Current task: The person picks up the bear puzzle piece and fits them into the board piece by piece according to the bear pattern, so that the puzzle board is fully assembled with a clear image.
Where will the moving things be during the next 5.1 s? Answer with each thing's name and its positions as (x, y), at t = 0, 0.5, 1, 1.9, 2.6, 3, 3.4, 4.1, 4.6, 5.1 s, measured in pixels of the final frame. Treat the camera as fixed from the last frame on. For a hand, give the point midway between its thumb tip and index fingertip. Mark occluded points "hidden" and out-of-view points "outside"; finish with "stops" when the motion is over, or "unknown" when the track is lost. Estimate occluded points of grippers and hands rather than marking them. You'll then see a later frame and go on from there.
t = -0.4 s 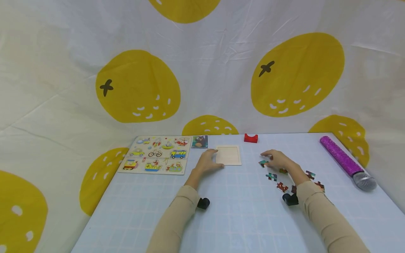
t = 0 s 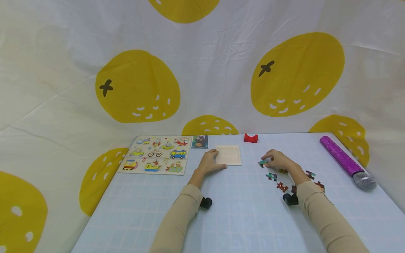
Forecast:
teal and tan puzzle piece: (263, 163) (262, 160) (253, 146) (229, 154) (223, 159) stops
right hand: (263, 164) (265, 161) (258, 145) (230, 152) (221, 157) (220, 158) (222, 158) (287, 161) (286, 172) (285, 167)

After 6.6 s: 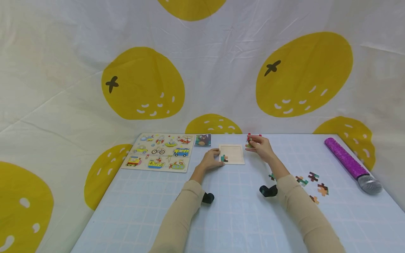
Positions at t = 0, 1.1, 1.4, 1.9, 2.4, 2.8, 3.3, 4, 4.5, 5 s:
yellow-green and brown puzzle piece: (249, 144) (226, 147) stops
right hand: (249, 139) (224, 148) (222, 150) (222, 151) (222, 151) (223, 152) (224, 151) (231, 148) (269, 158) (279, 182)

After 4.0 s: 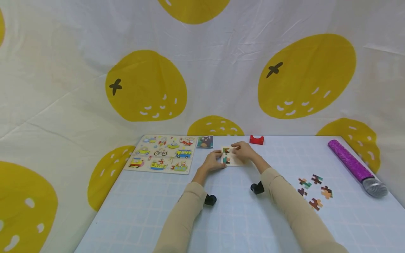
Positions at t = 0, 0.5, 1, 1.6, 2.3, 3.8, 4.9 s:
teal and dark green puzzle piece: (277, 179) (277, 179) (277, 179) (271, 161) (257, 146) (241, 159) (241, 161)
right hand: (233, 150) (271, 160) (281, 184) (275, 161) (262, 145) (240, 159) (254, 162)

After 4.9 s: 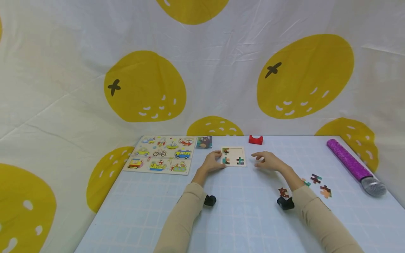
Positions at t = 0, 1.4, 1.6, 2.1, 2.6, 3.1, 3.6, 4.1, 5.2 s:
red-brown bear face puzzle piece: (283, 193) (271, 165) (262, 153) (249, 146) (236, 147) (231, 150) stops
right hand: (254, 162) (271, 161) (265, 149) (255, 143) (239, 145) (235, 149) stops

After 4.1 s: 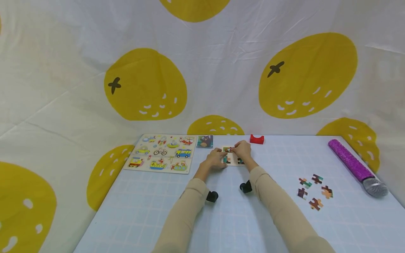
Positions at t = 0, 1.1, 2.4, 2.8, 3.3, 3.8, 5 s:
dark brown and teal puzzle piece: (317, 179) (317, 179) (317, 179) (317, 179) (317, 178) (298, 156) (254, 141)
right hand: (234, 149) (235, 149) (316, 171) (318, 176) (317, 177) (301, 154) (260, 139)

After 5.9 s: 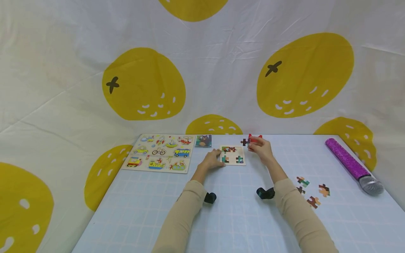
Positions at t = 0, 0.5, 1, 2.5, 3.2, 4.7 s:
dark brown and teal puzzle piece: (246, 142) (241, 152) (239, 155) stops
right hand: (250, 142) (245, 151) (241, 154) (240, 155) (251, 150) (306, 183)

